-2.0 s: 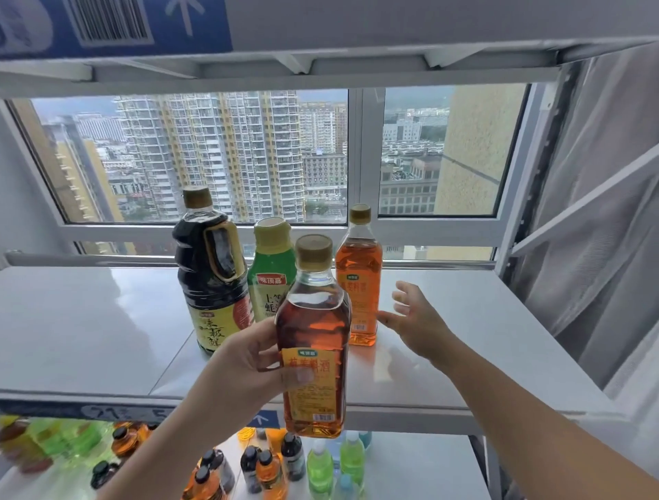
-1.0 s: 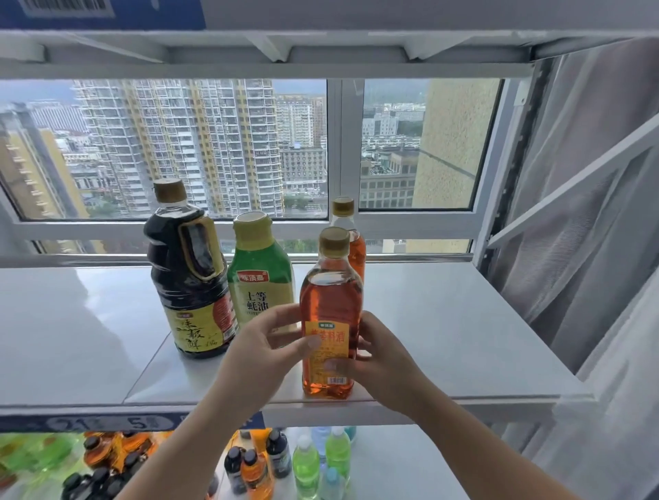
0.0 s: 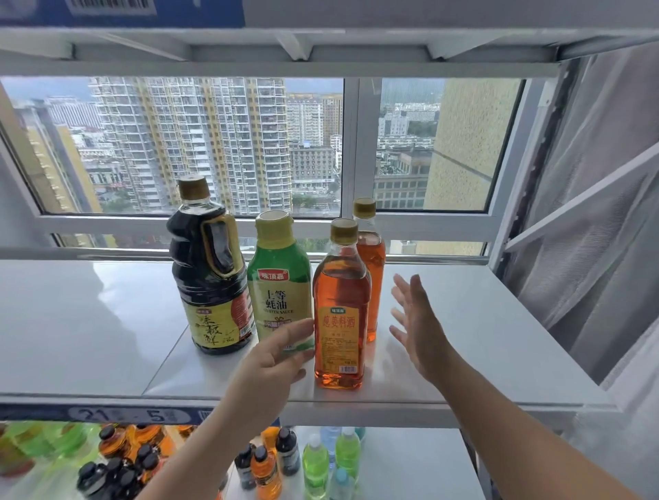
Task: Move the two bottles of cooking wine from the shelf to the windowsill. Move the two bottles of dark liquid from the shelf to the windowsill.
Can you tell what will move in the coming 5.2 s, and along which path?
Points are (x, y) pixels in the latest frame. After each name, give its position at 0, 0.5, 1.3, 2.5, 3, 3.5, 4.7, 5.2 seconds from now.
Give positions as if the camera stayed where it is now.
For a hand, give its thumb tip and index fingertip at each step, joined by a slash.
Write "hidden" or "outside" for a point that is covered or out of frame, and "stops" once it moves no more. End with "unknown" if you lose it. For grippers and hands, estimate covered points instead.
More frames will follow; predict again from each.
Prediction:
left hand: (300, 353)/(317, 323) (305, 374)/(319, 335) (309, 378)/(313, 330) outside outside unknown
right hand: (410, 276)/(393, 273) (376, 280)/(352, 275) (370, 285)/(328, 303) outside unknown

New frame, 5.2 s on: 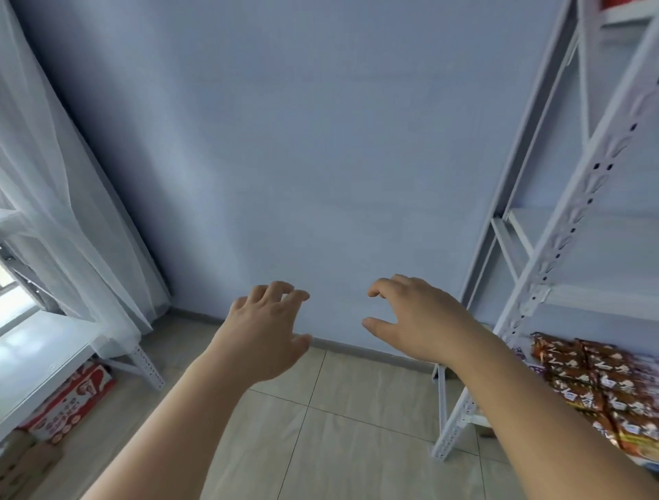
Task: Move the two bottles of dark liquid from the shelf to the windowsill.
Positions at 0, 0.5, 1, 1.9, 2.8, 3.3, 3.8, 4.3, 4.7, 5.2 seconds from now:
left hand: (314, 329)/(308, 286) (475, 337)/(457, 296) (533, 335)/(516, 297) outside outside outside outside outside outside outside
right hand: (364, 316)/(368, 290) (514, 329)/(500, 296) (561, 339)/(549, 306) outside outside outside outside outside outside outside

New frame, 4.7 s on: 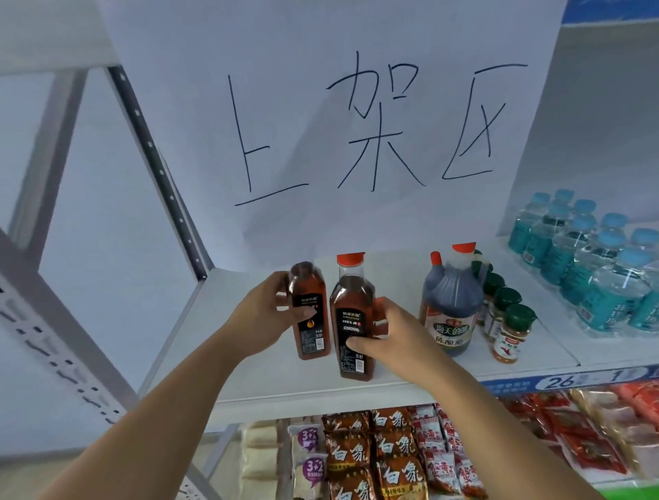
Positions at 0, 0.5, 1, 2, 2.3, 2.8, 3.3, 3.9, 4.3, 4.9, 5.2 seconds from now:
dark liquid bottle with red cap: (353, 319) (267, 365) outside hidden hidden hidden hidden hidden hidden hidden hidden
dark liquid bottle with red cap: (309, 305) (219, 349) outside hidden hidden hidden hidden hidden hidden hidden hidden
left hand: (311, 306)/(302, 280) (223, 361)/(214, 327) outside unknown
right hand: (347, 338)/(359, 308) (268, 396)/(271, 354) outside/(16, 498) unknown

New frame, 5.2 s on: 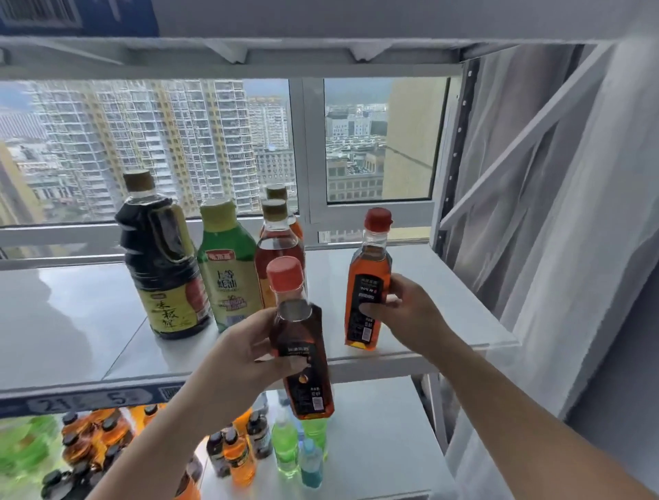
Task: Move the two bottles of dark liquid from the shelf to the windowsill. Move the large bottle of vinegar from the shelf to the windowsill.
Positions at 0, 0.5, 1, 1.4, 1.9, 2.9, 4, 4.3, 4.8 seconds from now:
dark liquid bottle with red cap: (368, 283) (334, 251) (330, 240) (330, 240) (330, 240) (330, 240) (330, 240) (330, 240) hidden
dark liquid bottle with red cap: (300, 345) (296, 344) (299, 346) (324, 331) (339, 293) (330, 284) stops
left hand: (296, 367)/(300, 327) (290, 368)/(297, 321) (296, 365)/(299, 318) (319, 348)/(322, 308) (284, 315)/(285, 306) (255, 381)/(258, 371) (395, 435)/(400, 429) outside unknown
right hand: (366, 308)/(367, 287) (332, 275)/(330, 258) (339, 290)/(354, 262) (335, 377)/(331, 336) (342, 332)/(342, 302) (332, 319)/(332, 292) (520, 460)/(517, 441) outside unknown

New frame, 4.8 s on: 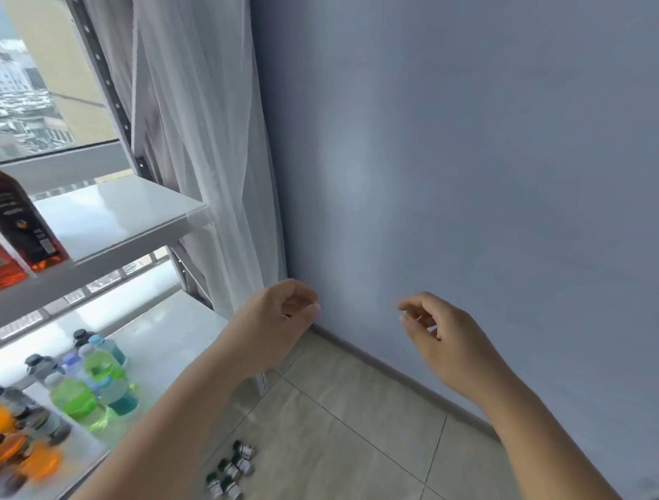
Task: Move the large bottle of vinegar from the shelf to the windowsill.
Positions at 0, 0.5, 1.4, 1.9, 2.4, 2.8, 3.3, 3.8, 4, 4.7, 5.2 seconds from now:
left hand: (313, 303)/(318, 298) (527, 406)/(523, 391) unknown
right hand: (404, 315)/(396, 311) outside unknown

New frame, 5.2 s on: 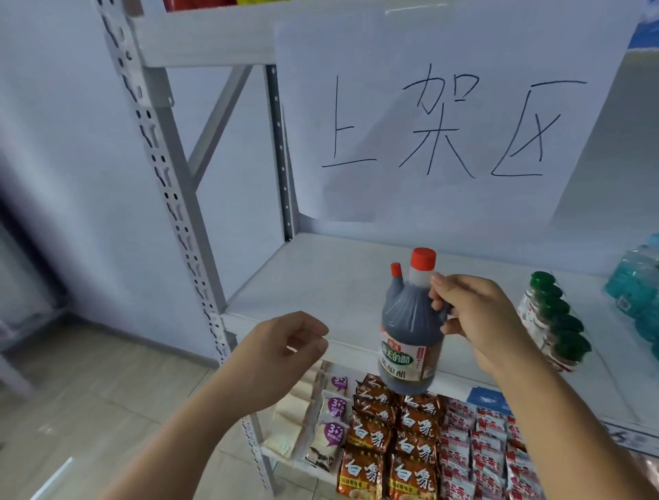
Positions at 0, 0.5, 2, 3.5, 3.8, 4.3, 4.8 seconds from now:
large vinegar jug with red cap: (413, 328) (209, 321) outside outside outside outside outside
left hand: (323, 338)/(328, 334) (165, 359)/(161, 321) outside outside outside outside outside
right hand: (434, 273)/(429, 298) (175, 255)/(170, 286) outside outside outside outside outside

